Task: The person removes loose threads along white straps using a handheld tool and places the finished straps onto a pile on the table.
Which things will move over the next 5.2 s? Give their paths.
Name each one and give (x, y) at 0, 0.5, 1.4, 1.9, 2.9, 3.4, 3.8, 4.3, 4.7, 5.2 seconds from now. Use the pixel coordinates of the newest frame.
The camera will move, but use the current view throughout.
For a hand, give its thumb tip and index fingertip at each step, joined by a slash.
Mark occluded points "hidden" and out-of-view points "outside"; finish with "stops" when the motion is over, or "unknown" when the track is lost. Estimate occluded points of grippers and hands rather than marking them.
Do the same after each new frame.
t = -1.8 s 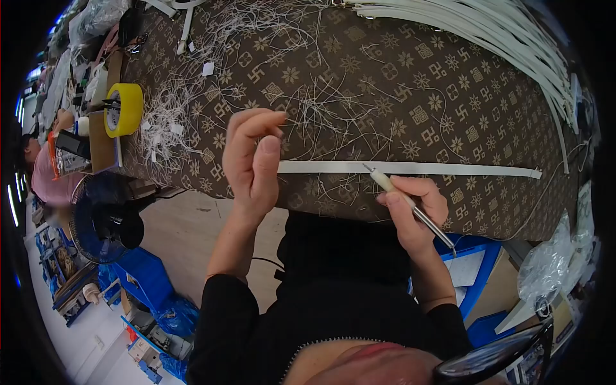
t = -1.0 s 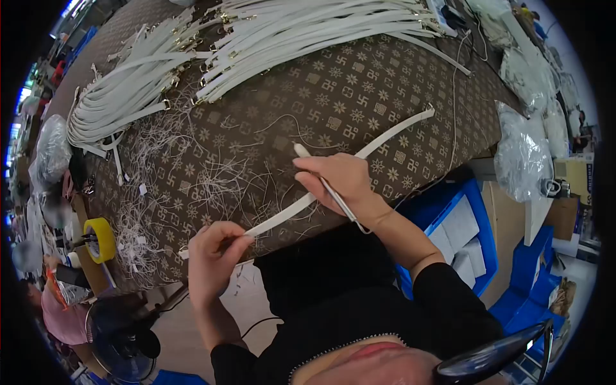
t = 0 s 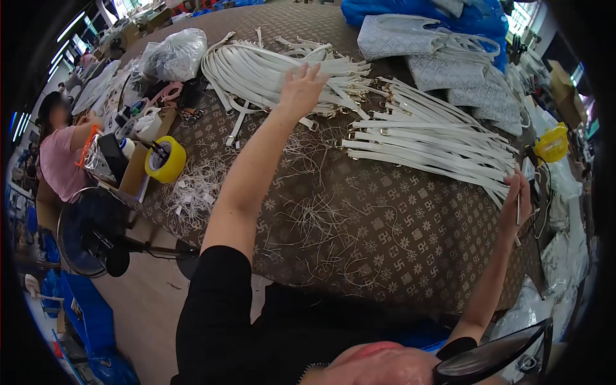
metal thread-trimming pen with white grip: (519, 204) (496, 220) (423, 274) (424, 277) (422, 276) (422, 276) (422, 276) (431, 280) stops
white strap with gold buckles: hidden (318, 107) (338, 254) (332, 255) (341, 263) (343, 263) stops
left hand: (317, 88)/(323, 74) (377, 157)/(386, 145) (269, 239)/(253, 221) (369, 271)/(375, 252) (378, 266)/(385, 259) (369, 269)/(378, 263) (367, 272)/(368, 266) (373, 269)/(375, 267) (373, 278)/(377, 265) (371, 268)/(374, 267)
right hand: (515, 178)/(515, 169) (492, 189)/(491, 176) (416, 257)/(419, 250) (412, 265)/(415, 255) (413, 262)/(413, 253) (412, 262)/(413, 253) (412, 262)/(412, 253) (430, 269)/(420, 255) stops

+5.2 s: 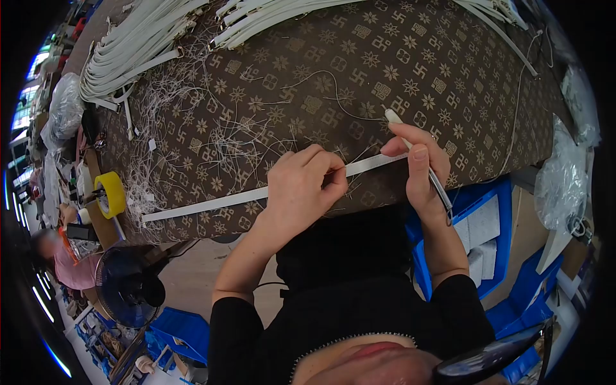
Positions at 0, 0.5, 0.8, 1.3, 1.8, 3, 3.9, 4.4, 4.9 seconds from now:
metal thread-trimming pen with white grip: (425, 166) (434, 179) (406, 216) (396, 210) (393, 207) (390, 201) stops
right hand: (413, 143)/(391, 123) (426, 169)/(408, 142) (385, 215)/(375, 184) (371, 200)/(379, 184) (367, 195)/(375, 182) (365, 188)/(373, 178) stops

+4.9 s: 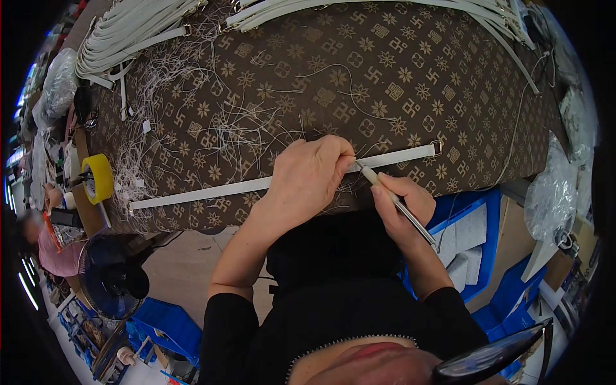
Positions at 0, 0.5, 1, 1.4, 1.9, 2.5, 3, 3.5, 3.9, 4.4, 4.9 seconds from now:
metal thread-trimming pen with white grip: (396, 201) (397, 201) (396, 201) (396, 201) (392, 200) (390, 200) (390, 200) (406, 198) (420, 195) (425, 190) (424, 190)
right hand: (371, 187)/(380, 178) (373, 187)/(381, 178) (371, 187)/(380, 178) (371, 186)/(378, 176) (364, 188)/(373, 178) (363, 187)/(373, 177) (364, 188)/(372, 179) (385, 186)/(387, 175) (399, 185)/(403, 171) (401, 174)/(405, 161) (400, 176)/(405, 162)

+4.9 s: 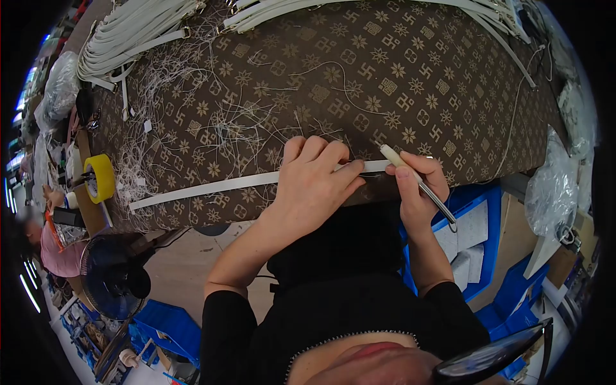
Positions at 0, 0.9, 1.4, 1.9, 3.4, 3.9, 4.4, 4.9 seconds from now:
metal thread-trimming pen with white grip: (420, 183) (391, 209) (390, 208) (389, 208) (402, 206) (392, 204) (397, 203) (392, 202)
left hand: (354, 185)/(356, 167) (334, 173)/(335, 169) (335, 173)/(335, 169) (335, 174)/(334, 169) (318, 178)/(327, 164) (322, 173)/(326, 163) (324, 174)/(330, 163) (322, 175)/(314, 169)
right hand: (395, 169)/(400, 155) (367, 196)/(373, 189) (364, 195)/(369, 186) (363, 194)/(370, 186) (376, 193)/(381, 185) (364, 193)/(370, 185) (374, 189)/(375, 182) (364, 191)/(370, 183)

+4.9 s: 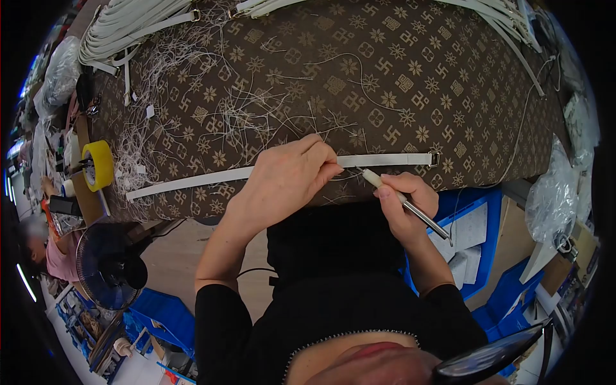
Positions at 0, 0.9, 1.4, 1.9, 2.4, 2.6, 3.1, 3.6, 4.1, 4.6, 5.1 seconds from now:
metal thread-trimming pen with white grip: (403, 200) (389, 201) (388, 200) (388, 200) (402, 199) (409, 197) (421, 192) (440, 177) (416, 166) (444, 166) (513, 171)
white strap with gold buckles: (283, 167) (276, 168) (275, 168) (275, 168) (275, 168) (275, 168) (279, 167) (257, 176) (254, 169) (279, 175) (313, 154)
left hand: (334, 169)/(327, 162) (326, 168)/(323, 162) (326, 167)/(322, 161) (327, 167)/(322, 160) (294, 136)/(290, 128) (259, 131)/(245, 104) (328, 166)/(325, 157) (287, 181)/(280, 169) (324, 173)/(315, 165) (314, 180)/(311, 169) (198, 187)/(195, 171)
right hand: (376, 188)/(383, 180) (360, 189)/(367, 180) unknown

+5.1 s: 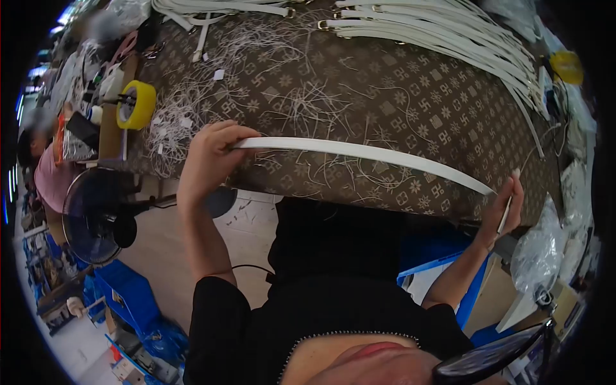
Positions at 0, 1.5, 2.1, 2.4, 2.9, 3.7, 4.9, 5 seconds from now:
metal thread-trimming pen with white grip: (507, 204) (546, 122) (546, 150) (546, 160) (525, 160) (476, 182) (464, 178) (460, 182)
white strap with gold buckles: (366, 152) (464, 49) (458, 53) (458, 53) (458, 53) hidden hidden hidden
white strap with gold buckles: (221, 6) (221, 6) (211, 9) (207, 9) (241, 24) (348, 152) (341, 148) (335, 152)
left hand: (252, 152)/(255, 137) (397, 16)/outside (264, 15)/(262, 6) (251, 15)/(253, 8) (317, 27)/(310, 23) (219, 120)/(205, 117) (383, 173)/(390, 159) (383, 170)/(388, 160)
right hand: (507, 181)/(513, 172) (545, 94)/(547, 83) (545, 117)/(546, 103) (544, 126)/(547, 113) (518, 119)/(518, 108) (466, 158)/(469, 151) (448, 161)/(453, 147) (457, 176)/(442, 153)

